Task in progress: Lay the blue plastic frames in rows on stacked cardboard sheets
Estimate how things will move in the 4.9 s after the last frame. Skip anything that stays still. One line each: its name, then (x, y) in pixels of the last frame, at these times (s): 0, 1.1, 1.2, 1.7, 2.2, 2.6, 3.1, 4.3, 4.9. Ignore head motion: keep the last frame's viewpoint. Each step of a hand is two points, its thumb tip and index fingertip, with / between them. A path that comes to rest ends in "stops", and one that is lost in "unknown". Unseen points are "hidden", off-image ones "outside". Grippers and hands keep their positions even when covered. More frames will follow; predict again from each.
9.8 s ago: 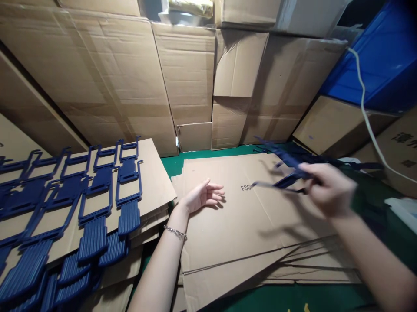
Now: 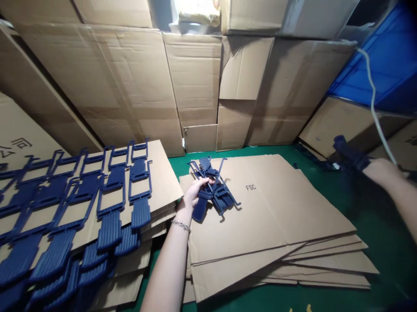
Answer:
bunch of blue plastic frames: (212, 189) (219, 195) (219, 193) (221, 196) (223, 198) (231, 199) (266, 188) stops
right hand: (353, 162)/(359, 164) (216, 188)/(211, 189) (217, 189)/(211, 190) (229, 188)/(210, 185) (238, 190)/(219, 175) (247, 188)/(230, 181) (278, 180)/(269, 166) stops

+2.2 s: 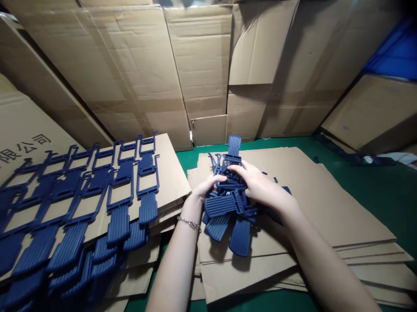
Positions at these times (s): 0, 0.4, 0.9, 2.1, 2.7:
bunch of blue plastic frames: (233, 194) (242, 195) (281, 183) stops
right hand: (249, 186)/(228, 169) (260, 184)/(241, 176) (296, 175)/(285, 159) (301, 177)/(287, 161) (299, 176)/(287, 161)

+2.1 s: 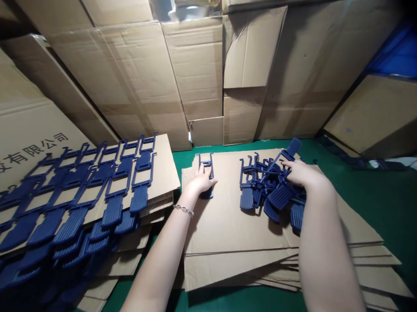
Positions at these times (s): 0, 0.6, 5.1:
bunch of blue plastic frames: (275, 185) (274, 185) (304, 186)
left hand: (218, 181)/(212, 169) (226, 177)/(220, 162) (281, 195)/(276, 178)
right hand: (291, 179)/(280, 163) (290, 178)/(281, 163) (315, 181)/(302, 176)

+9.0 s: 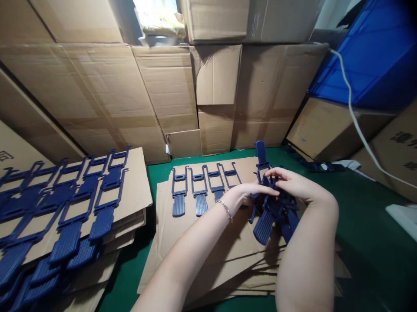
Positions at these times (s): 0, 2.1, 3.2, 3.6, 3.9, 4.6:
bunch of blue plastic frames: (271, 198) (188, 171) (187, 171) (200, 174) stops
blue plastic frame: hidden (265, 163) (250, 181) stops
blue plastic frame: hidden hidden hidden (191, 197) (192, 193) (199, 191)
left hand: (283, 196)/(279, 193) (186, 166)/(187, 163) (184, 167)/(184, 164) (194, 177)/(196, 175) (192, 173)/(194, 171) (198, 169)/(201, 168)
right hand: (276, 186)/(263, 178) (266, 169)/(265, 172) (250, 183)/(252, 178) (215, 165)/(221, 174) (217, 164)/(222, 170) (205, 174)/(216, 184)

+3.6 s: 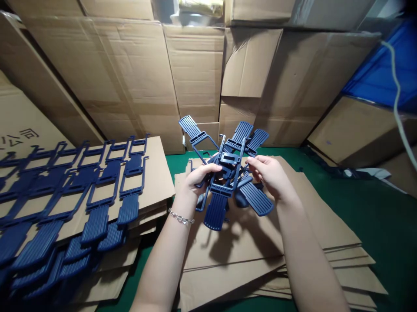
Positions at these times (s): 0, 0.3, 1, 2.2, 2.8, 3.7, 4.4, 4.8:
bunch of blue plastic frames: (228, 166) (227, 166) (226, 163) (180, 141) (170, 144) (214, 169) (218, 170) (187, 149)
blue plastic frame: (220, 189) (221, 185) (229, 183) (246, 269) (213, 257) (201, 244) stops
blue plastic frame: hidden hidden hidden hidden hidden (227, 152) (243, 163) (275, 189)
left hand: (223, 169)/(224, 166) (220, 165)/(221, 162) (226, 161)/(228, 160) (185, 151)/(186, 142) (172, 148)/(169, 133) (217, 176)/(218, 147) (219, 166)/(219, 158) (194, 149)/(189, 142)
right hand: (246, 158)/(250, 168) (248, 157)/(252, 164) (235, 167)/(246, 178) (245, 231)/(234, 231) (211, 230)/(218, 209) (240, 196)/(231, 184) (240, 179)/(222, 164) (256, 205)/(278, 174)

